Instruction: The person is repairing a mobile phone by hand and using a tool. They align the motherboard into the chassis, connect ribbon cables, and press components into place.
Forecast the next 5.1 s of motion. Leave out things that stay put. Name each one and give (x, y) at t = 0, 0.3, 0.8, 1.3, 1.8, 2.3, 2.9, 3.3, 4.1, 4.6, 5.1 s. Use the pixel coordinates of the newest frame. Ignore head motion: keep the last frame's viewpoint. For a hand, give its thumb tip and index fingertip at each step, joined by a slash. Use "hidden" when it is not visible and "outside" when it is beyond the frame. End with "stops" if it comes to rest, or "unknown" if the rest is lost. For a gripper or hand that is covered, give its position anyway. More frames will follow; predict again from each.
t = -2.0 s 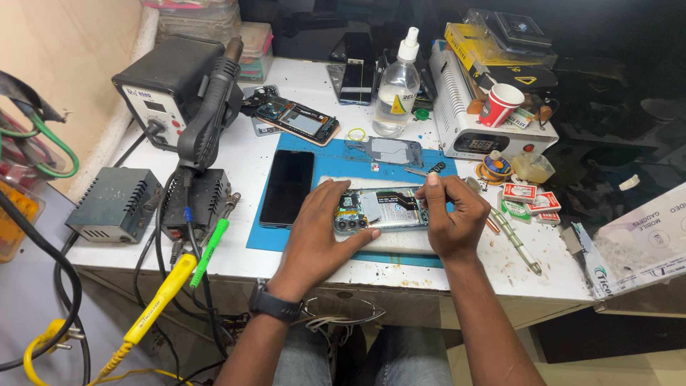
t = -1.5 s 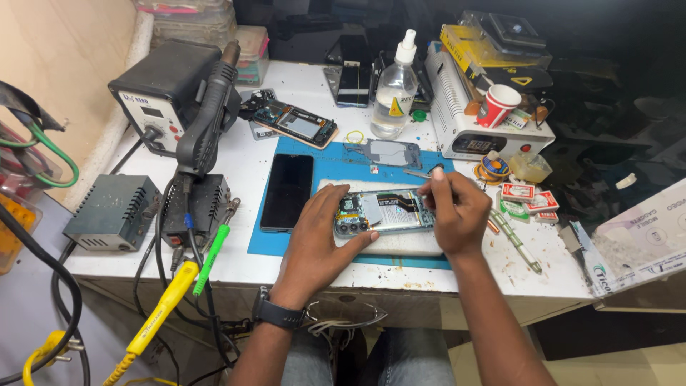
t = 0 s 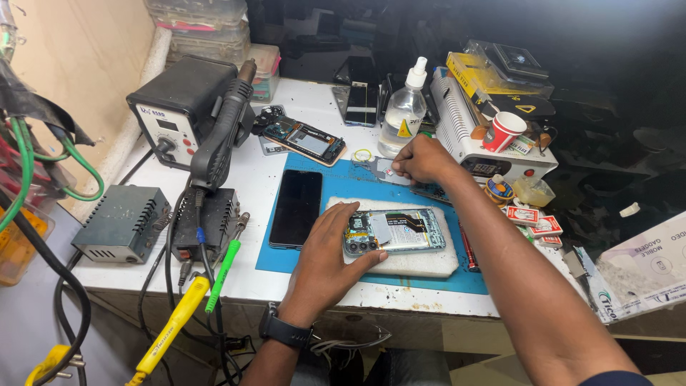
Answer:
opened light-blue phone with camera lenses: (393, 232) (389, 232) (396, 212) (383, 171) stops
opened dark phone with blue boards and orange ribbon cable: (303, 138) (303, 138) (303, 138) (303, 138) (303, 138) (299, 135) (299, 130) (320, 124) (390, 230) (394, 231) (395, 231)
left hand: (384, 255)/(351, 206) (385, 255)/(352, 200) (387, 260)/(333, 187) (388, 259)/(338, 191) (386, 255)/(340, 193) (383, 252)/(338, 193) (384, 253)/(341, 194) (385, 250)/(342, 193) (354, 232)/(337, 197) (356, 235)/(343, 198) (357, 237)/(343, 201)
right hand: (392, 167)/(396, 172) (412, 261)/(386, 195) (413, 243)/(402, 195) (392, 194)/(393, 160) (340, 162)/(340, 130) (306, 160)/(316, 126) (311, 153)/(316, 114) (331, 150)/(339, 106) (407, 260)/(404, 205) (431, 250)/(432, 192) (445, 194)/(430, 190)

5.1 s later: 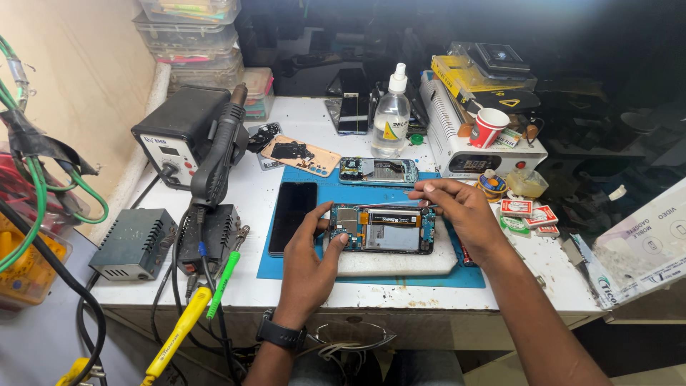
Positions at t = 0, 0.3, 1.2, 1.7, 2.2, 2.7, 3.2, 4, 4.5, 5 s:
opened dark phone with blue boards and orange ribbon cable: (382, 228) (381, 228) (381, 229) (384, 229) (382, 230) (382, 229) (382, 229) (394, 217) (392, 223) (404, 189)
left hand: (346, 237)/(331, 204) (345, 237)/(330, 204) (346, 238)/(331, 204) (346, 238)/(332, 205) (346, 238)/(332, 206) (346, 238)/(331, 205) (346, 238)/(332, 205) (353, 241)/(351, 227) (354, 239)/(351, 224) (366, 145)/(376, 156)
right hand: (428, 189)/(415, 187) (426, 196)/(417, 188) (418, 224)/(418, 212) (435, 237)/(436, 213) (435, 234)/(439, 213) (430, 235)/(435, 215) (432, 232)/(434, 213) (406, 164)/(402, 162) (401, 174)/(398, 165) (413, 138)/(414, 129)

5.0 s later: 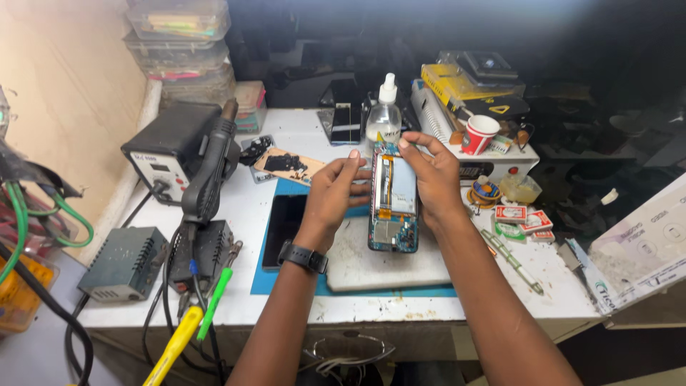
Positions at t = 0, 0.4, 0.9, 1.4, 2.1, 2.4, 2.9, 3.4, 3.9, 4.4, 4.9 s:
opened dark phone with blue boards and orange ribbon cable: (394, 197) (397, 170) (398, 175) (393, 188) (388, 194) (389, 194) (387, 196) (388, 196) (387, 197) (388, 202) (384, 198)
left hand: (355, 154)/(367, 164) (374, 170)/(380, 152) (376, 177)/(379, 156) (382, 190)/(381, 168) (365, 168)/(375, 174) (367, 178)/(379, 177) (376, 179)/(378, 177) (368, 181)/(371, 166) (358, 169)/(370, 167) (382, 191)/(374, 169) (381, 201)/(362, 162)
right hand: (402, 145)/(403, 136) (409, 121)/(414, 115) (409, 128)/(413, 121) (403, 137)/(396, 132) (392, 146)/(385, 147) (393, 145)/(384, 146) (392, 147)/(385, 149) (385, 153)/(376, 147) (383, 153)/(374, 151) (391, 153)/(377, 144) (405, 139)/(390, 140)

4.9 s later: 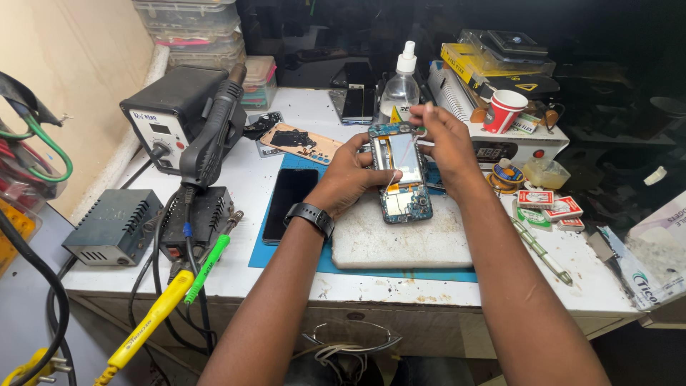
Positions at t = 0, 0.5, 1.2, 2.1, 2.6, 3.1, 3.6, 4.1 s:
opened dark phone with blue boards and orange ribbon cable: (400, 173) (395, 170) (400, 173) (403, 161) (403, 158) (400, 159) (397, 160) (394, 163)
left hand: (397, 174)/(378, 135) (395, 171)/(373, 135) (385, 177)/(375, 140) (386, 175)/(371, 121) (385, 168)/(374, 118) (379, 152)/(372, 120) (370, 134)/(384, 141) (366, 133)/(377, 131)
right hand: (428, 108)/(410, 111) (403, 126)/(403, 124) (392, 131)/(392, 126) (397, 133)/(396, 122) (397, 130)/(396, 119) (394, 132)/(393, 121) (389, 132)/(388, 119) (386, 138)/(385, 124)

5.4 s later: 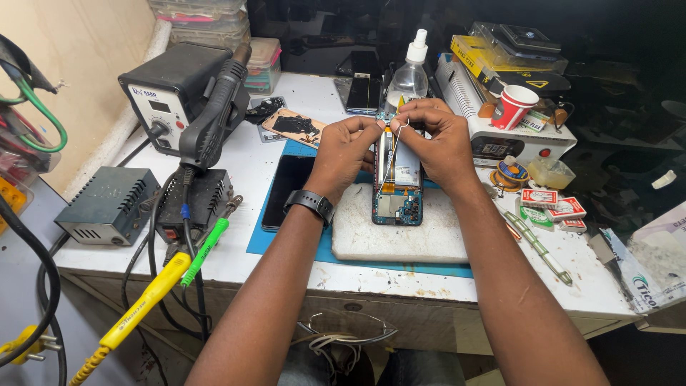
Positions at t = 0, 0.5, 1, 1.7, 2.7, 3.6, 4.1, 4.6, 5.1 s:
opened dark phone with blue boards and orange ribbon cable: (399, 169) (399, 170) (397, 169) (397, 163) (399, 154) stops
left hand: (382, 125)/(387, 133) (379, 125)/(385, 130) (383, 124)/(383, 131) (383, 118)/(386, 120) (385, 114)/(387, 110) (378, 109)/(387, 110) stops
right hand: (395, 126)/(395, 122) (393, 128)/(394, 120) (392, 127)/(392, 122) (403, 113)/(398, 101) (400, 115)/(407, 94) (399, 114)/(412, 95) (396, 117)/(398, 106) stops

